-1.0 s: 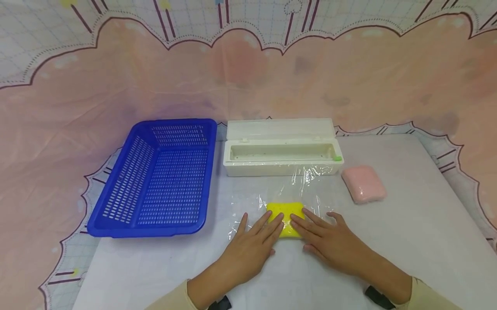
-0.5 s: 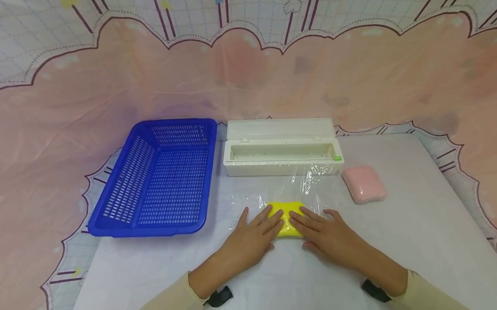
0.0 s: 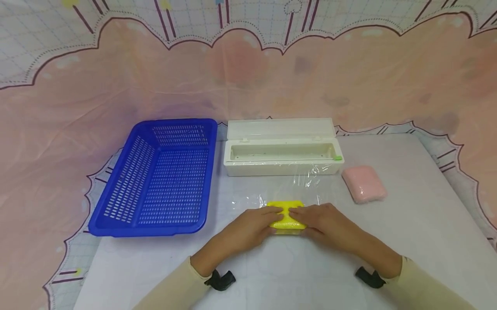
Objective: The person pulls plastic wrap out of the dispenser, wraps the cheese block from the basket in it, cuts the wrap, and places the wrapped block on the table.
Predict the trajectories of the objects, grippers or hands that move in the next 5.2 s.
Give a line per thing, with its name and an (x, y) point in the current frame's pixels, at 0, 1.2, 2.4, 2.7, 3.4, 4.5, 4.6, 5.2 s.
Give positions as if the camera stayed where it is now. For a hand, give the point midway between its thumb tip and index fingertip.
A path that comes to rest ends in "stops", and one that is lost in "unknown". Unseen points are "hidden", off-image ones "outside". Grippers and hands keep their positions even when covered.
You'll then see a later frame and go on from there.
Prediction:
yellow cheese block: (286, 216) (284, 183) stops
clear plastic wrap sheet: (283, 196) (284, 181) (290, 182) (286, 183) stops
left hand: (274, 222) (269, 174) (284, 162) (312, 153) (326, 157) (302, 154) (298, 155) (270, 156)
right hand: (290, 223) (287, 174) (323, 157) stops

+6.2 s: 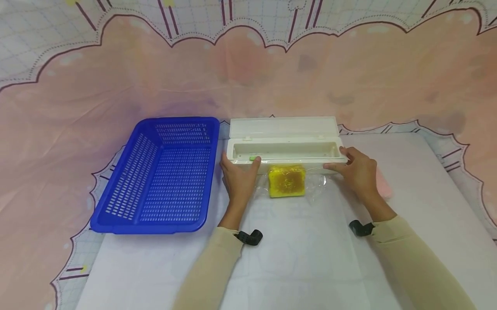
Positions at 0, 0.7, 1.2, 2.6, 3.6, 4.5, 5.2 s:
yellow cheese block: (287, 182) (287, 182) (287, 182) (289, 210) (285, 210) (283, 207) (283, 206)
clear plastic wrap sheet: (287, 183) (287, 183) (287, 183) (289, 210) (282, 218) (282, 218) (284, 213)
green slide cutter: (252, 158) (230, 160) stops
left hand: (235, 154) (227, 154) (231, 152) (272, 195) (267, 209) (262, 214) (271, 233)
right hand: (327, 158) (327, 159) (329, 156) (292, 195) (298, 192) (292, 202) (291, 216)

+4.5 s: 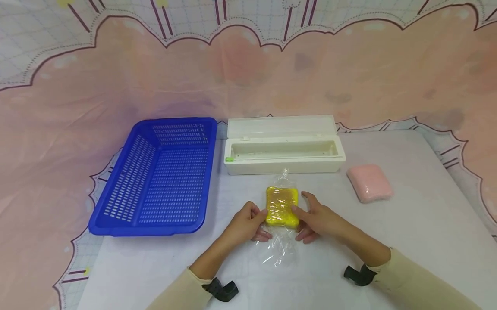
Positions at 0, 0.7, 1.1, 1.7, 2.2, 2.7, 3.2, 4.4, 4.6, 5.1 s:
clear plastic wrap sheet: (280, 218) (282, 212) (282, 209) (282, 207) (282, 206) (281, 204) (283, 201) (282, 206) (282, 206) (283, 211)
left hand: (261, 213) (270, 232) (273, 227) (273, 217) (274, 221) (274, 232) (263, 218) (256, 198) (261, 201) (268, 198)
right hand: (290, 201) (289, 216) (281, 236) (280, 214) (287, 218) (288, 222) (285, 228) (291, 224) stops

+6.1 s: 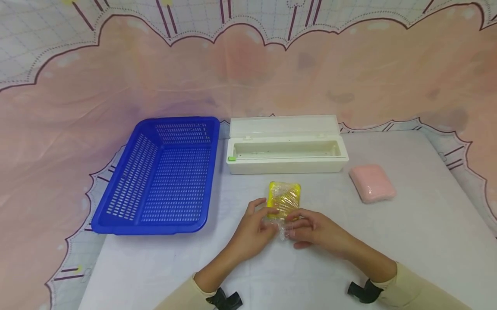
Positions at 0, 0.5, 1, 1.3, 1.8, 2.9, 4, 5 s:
yellow cheese block: (284, 201) (284, 200) (286, 202) (285, 203) (286, 204) (286, 211) (316, 194) (333, 187)
clear plastic wrap sheet: (283, 208) (284, 205) (286, 202) (285, 203) (286, 204) (286, 211) (316, 194) (333, 187)
left hand: (274, 219) (274, 221) (276, 210) (274, 206) (269, 213) (275, 202) (299, 193) (317, 184)
right hand: (283, 227) (285, 231) (281, 213) (280, 205) (282, 215) (286, 200) (323, 190) (341, 185)

